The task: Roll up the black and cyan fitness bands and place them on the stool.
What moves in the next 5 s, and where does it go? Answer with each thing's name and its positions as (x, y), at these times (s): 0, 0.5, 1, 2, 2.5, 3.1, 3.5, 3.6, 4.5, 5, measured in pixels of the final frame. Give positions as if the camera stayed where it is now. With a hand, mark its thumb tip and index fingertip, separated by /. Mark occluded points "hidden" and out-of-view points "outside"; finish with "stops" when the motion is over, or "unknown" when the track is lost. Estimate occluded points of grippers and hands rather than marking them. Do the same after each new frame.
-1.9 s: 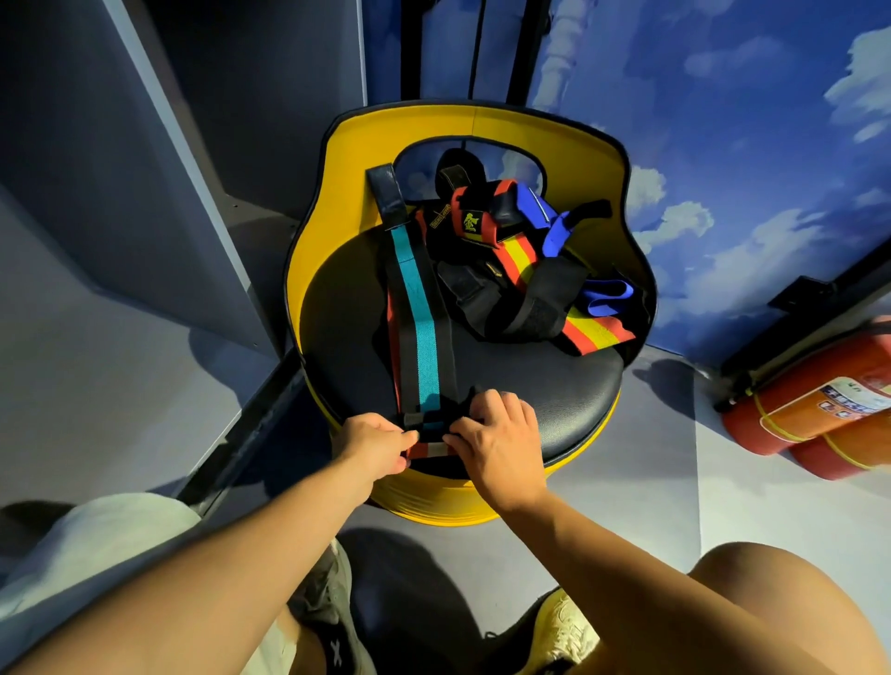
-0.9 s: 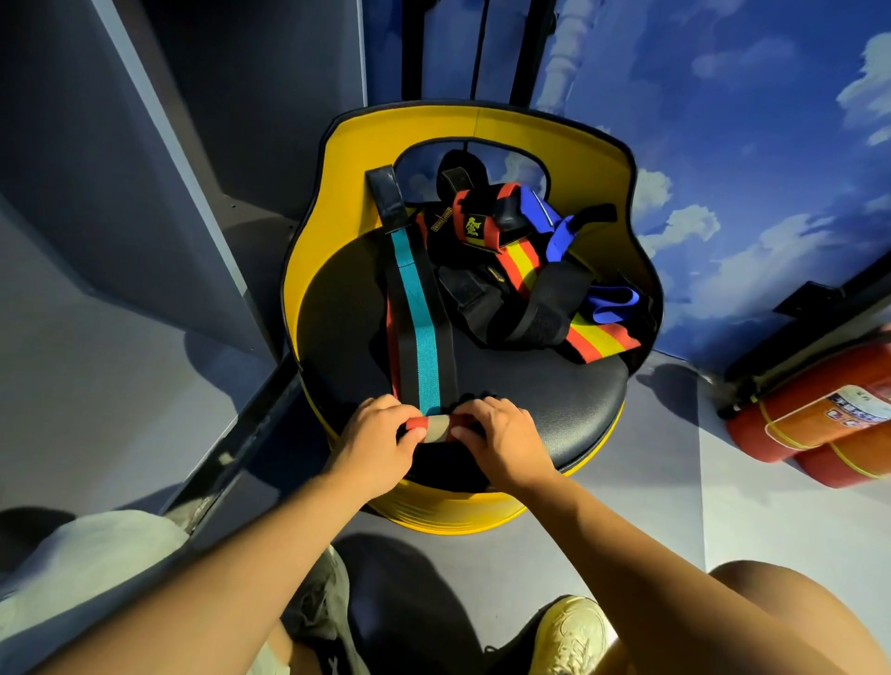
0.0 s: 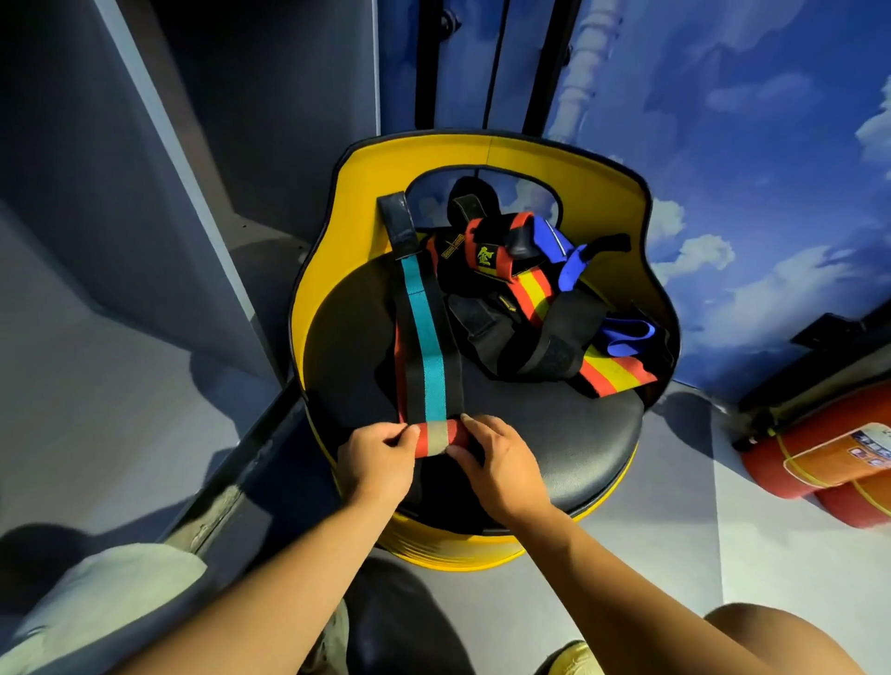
black and cyan band layered with red band: (429, 362) (427, 356) (428, 356) (428, 364) (427, 360) (422, 368) (420, 366) (421, 367) (426, 366) (427, 380)
left hand: (413, 425)/(408, 424) (397, 447)/(393, 420) (403, 436)/(395, 417) (409, 422)/(398, 424) (399, 423)/(397, 406) (396, 421)/(393, 413) (401, 422)/(392, 402) (405, 436)/(393, 402) (410, 409)/(399, 391) (407, 430)/(400, 399)
right hand: (449, 444)/(462, 415) (456, 442)/(459, 410) (453, 438)/(457, 416) (449, 419)/(467, 430) (460, 421)/(460, 399) (454, 416)/(454, 410) (456, 422)/(453, 406) (454, 443)/(455, 410) (454, 398)/(454, 390) (454, 423)/(459, 403)

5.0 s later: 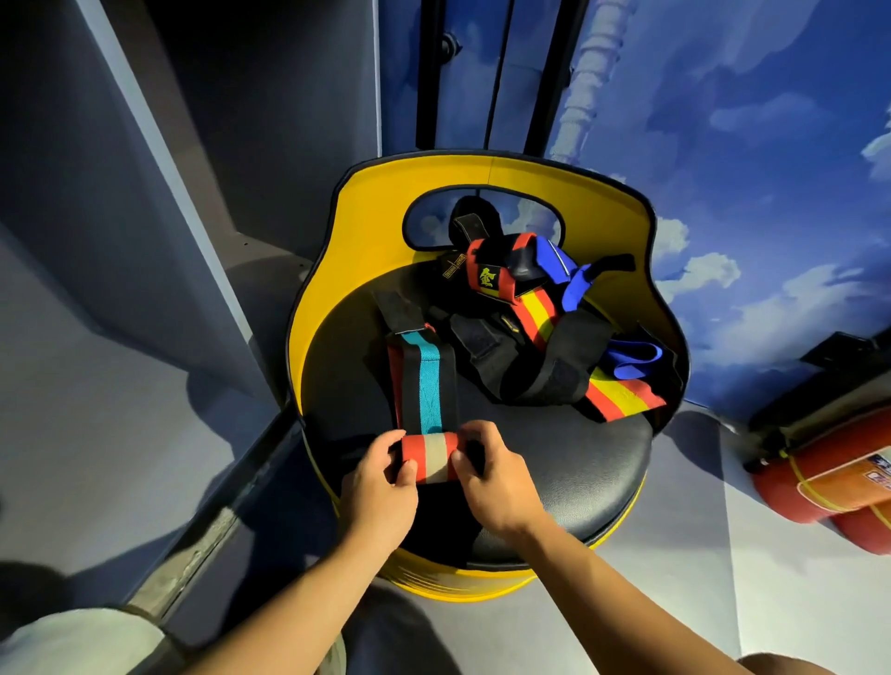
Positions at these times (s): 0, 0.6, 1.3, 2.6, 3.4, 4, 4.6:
black and cyan band layered with red band: (427, 406) (428, 398) (439, 408) (436, 399) (432, 415) (432, 412) (433, 424)
left hand: (407, 459)/(400, 426) (407, 445)/(400, 421) (412, 430)/(408, 429) (415, 423)/(401, 422) (410, 436)/(404, 413) (407, 435)/(400, 405) (406, 407)/(403, 435)
right hand: (456, 451)/(462, 430) (459, 455)/(458, 421) (461, 429)/(489, 415) (458, 430)/(466, 408) (456, 438)/(457, 424) (462, 421)/(452, 406) (451, 408)/(452, 419)

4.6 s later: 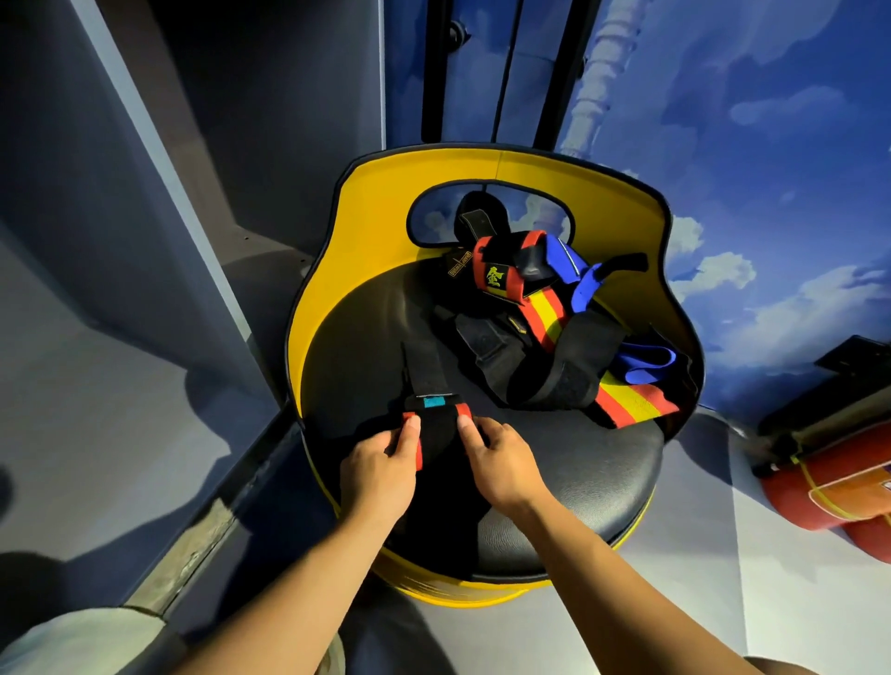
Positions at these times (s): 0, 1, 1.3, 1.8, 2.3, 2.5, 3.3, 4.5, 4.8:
black and cyan band layered with red band: (437, 429) (450, 428) (487, 381) (533, 374) (551, 400) (546, 399) (494, 334) (491, 327) (490, 328)
left hand: (409, 411)/(405, 439) (424, 422)/(431, 417) (459, 389)/(463, 369) (515, 375)/(510, 342) (532, 405)/(535, 370) (524, 399)/(528, 370) (472, 337)/(455, 304) (473, 331)/(455, 309) (472, 330)/(453, 301)
right hand: (456, 413)/(456, 423) (474, 412)/(467, 419) (515, 376)/(522, 365) (566, 370)/(549, 355) (570, 335)/(577, 332) (572, 324)/(578, 347) (539, 329)/(521, 333) (508, 353)/(534, 366) (511, 355)/(506, 367)

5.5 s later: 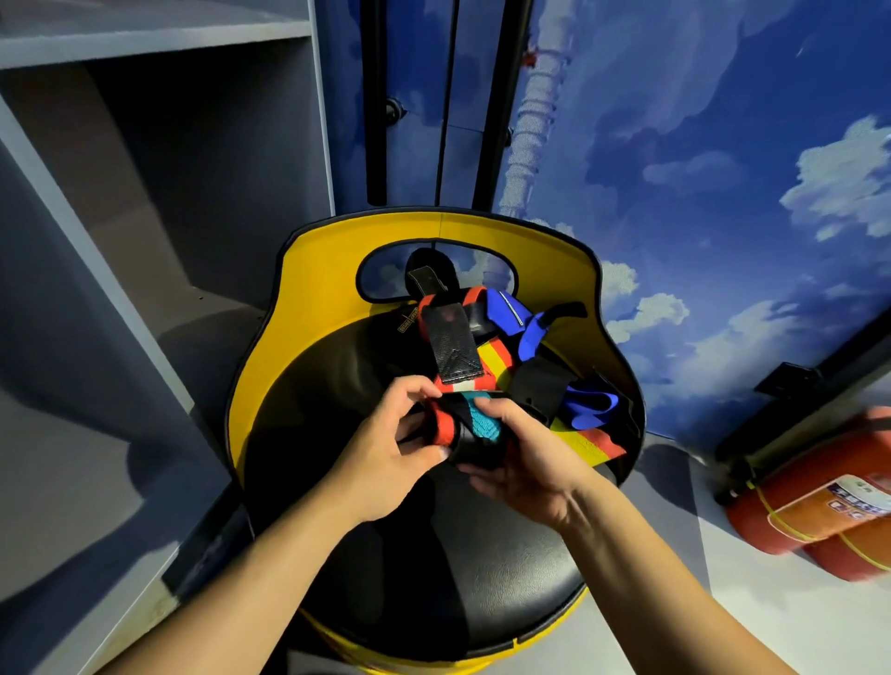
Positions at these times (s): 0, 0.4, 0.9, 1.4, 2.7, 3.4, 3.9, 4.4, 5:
black and cyan band layered with red band: (464, 425) (464, 424) (448, 431) (444, 440) (442, 417) (434, 391) (435, 440) (422, 469) (424, 468)
left hand: (439, 454)/(442, 394) (461, 431)/(453, 381) (432, 425)/(429, 389) (432, 426)/(429, 390) (440, 424)/(429, 380) (426, 404)/(409, 373) (413, 471)/(407, 412) (410, 510)/(393, 442) (418, 500)/(399, 454)
right hand: (475, 409)/(454, 419) (466, 414)/(452, 419) (461, 393)/(477, 393) (467, 394)/(462, 382) (448, 432)/(456, 377) (447, 402)/(489, 371) (433, 481)/(451, 421) (421, 515)/(453, 443) (423, 499)/(434, 450)

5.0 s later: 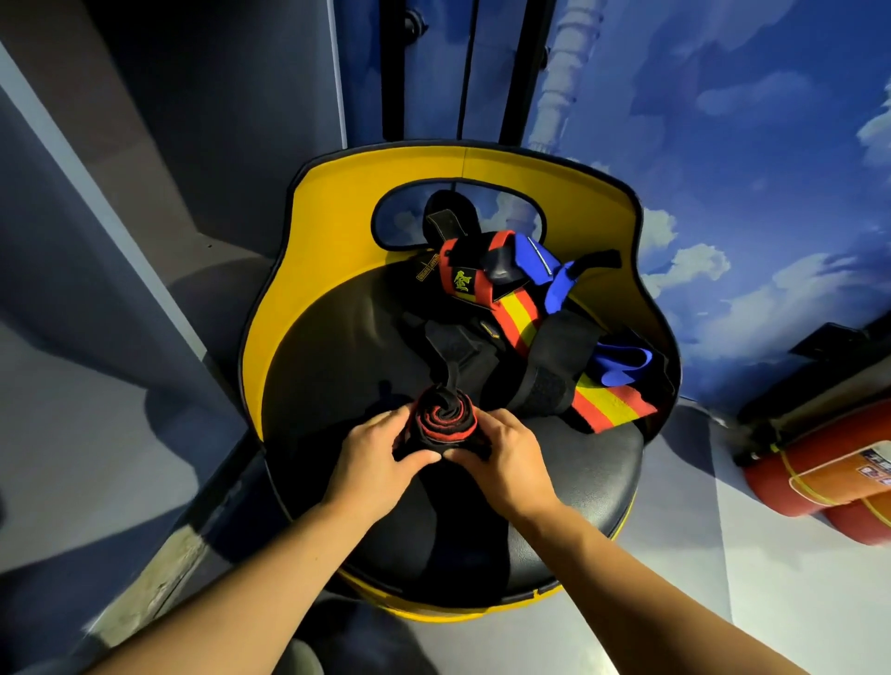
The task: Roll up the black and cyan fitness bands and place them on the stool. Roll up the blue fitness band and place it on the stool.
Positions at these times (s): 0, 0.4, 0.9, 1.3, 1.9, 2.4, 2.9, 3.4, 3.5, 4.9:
black and cyan band layered with red band: (444, 420) (435, 398) (345, 361) (295, 350) (283, 345) stops
blue fitness band with logo: (540, 264) (540, 264) (540, 264) (540, 264) (540, 264) (540, 264) (540, 264) (540, 264) (542, 264) (543, 218)
red and black wrap with yellow logo: (475, 269) (475, 269) (475, 269) (475, 269) (475, 269) (475, 269) (475, 269) (475, 269) (475, 269) (492, 195)
left hand: (439, 452)/(418, 405) (424, 437)/(397, 380) (333, 388)/(309, 350) (278, 376)/(260, 361) (282, 363)/(273, 354) (361, 366)/(365, 366) (483, 452)/(491, 459) (530, 303)/(532, 299) (533, 288)/(537, 290) (476, 214)/(491, 242)
right hand: (443, 451)/(455, 403) (433, 443)/(458, 387) (341, 400)/(363, 352) (294, 385)/(315, 344) (294, 385)/(310, 342) (406, 368)/(405, 372) (546, 454)/(546, 457) (568, 312)/(570, 300) (554, 300)/(560, 282) (583, 198)/(572, 192)

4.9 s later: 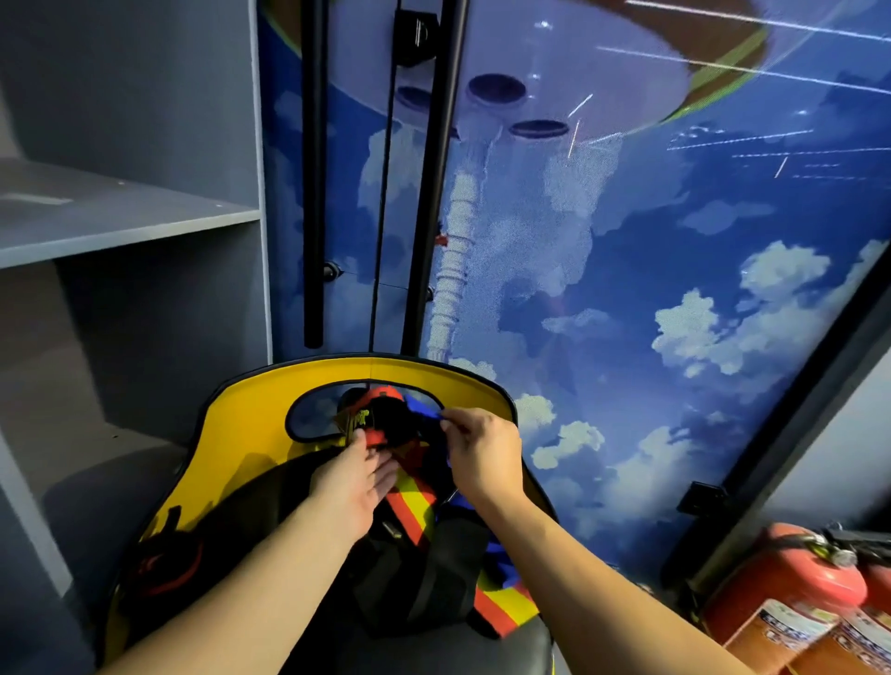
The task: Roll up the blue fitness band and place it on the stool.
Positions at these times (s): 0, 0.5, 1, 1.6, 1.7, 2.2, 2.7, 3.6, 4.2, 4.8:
blue fitness band with logo: (429, 425) (454, 449) (425, 394) (428, 348) (443, 343) (451, 348) (395, 598) (380, 657) (371, 628) (368, 619)
blue fitness band with loop: (504, 564) (504, 564) (504, 564) (504, 564) (504, 564) (504, 564) (504, 564) (504, 564) (503, 543) (527, 527)
red and black wrap with yellow logo: (376, 419) (366, 436) (311, 518) stops
left hand: (367, 429)/(385, 447) (349, 449)/(355, 456) (404, 409)/(396, 387) (402, 320)/(421, 322) (407, 292)/(426, 287) (439, 76)/(450, 88) (348, 357)/(375, 380) (374, 520)/(371, 506) (365, 503)/(366, 504) (359, 490)/(360, 491)
right hand: (448, 419)/(442, 412) (477, 423)/(473, 418) (448, 358)/(446, 360) (453, 327)/(461, 308) (463, 299)/(473, 280) (533, 124)/(526, 125) (514, 350)/(504, 356) (409, 515)/(403, 512) (507, 548)/(511, 533) (504, 463)/(505, 465)

